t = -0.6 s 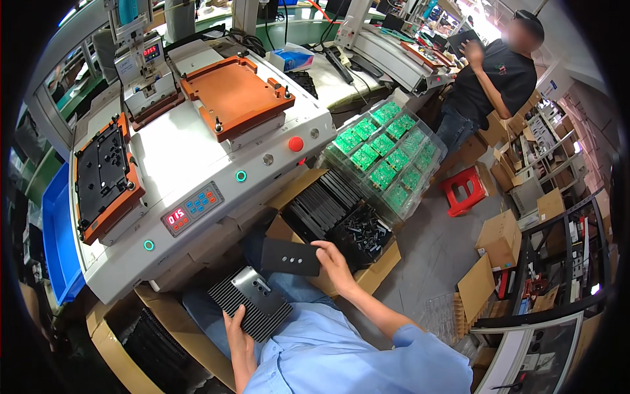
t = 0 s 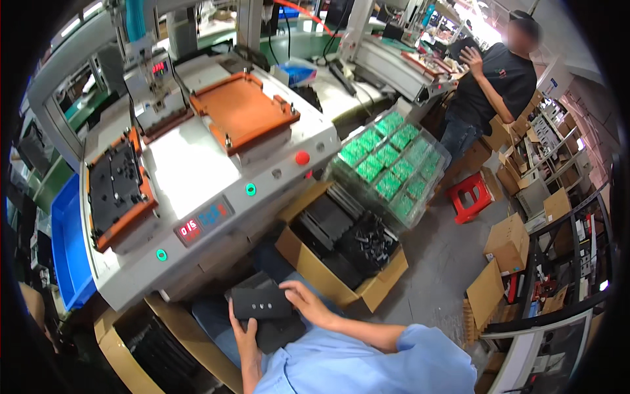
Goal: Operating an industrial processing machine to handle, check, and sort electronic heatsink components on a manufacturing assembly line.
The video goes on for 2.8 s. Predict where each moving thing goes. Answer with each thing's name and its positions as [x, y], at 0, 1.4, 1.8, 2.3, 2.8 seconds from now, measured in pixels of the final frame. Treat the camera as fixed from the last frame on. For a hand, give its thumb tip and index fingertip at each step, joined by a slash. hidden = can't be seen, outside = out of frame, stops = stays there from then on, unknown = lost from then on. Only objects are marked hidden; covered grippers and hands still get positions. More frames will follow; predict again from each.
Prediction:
stack of black plates: [270, 323] [258, 314] [270, 328] [265, 326] [265, 320]
black plate with three silver dots: [261, 303] [261, 317] [267, 280] [327, 212] [320, 222]
left hand: [256, 320]/[233, 300] [253, 315]/[244, 304] [249, 316]/[248, 308] [245, 320]/[244, 312] [246, 315]/[246, 307]
right hand: [288, 293]/[282, 286] [272, 332]/[270, 299] [278, 302]/[288, 266] [319, 228]/[339, 205] [266, 305]/[263, 293]

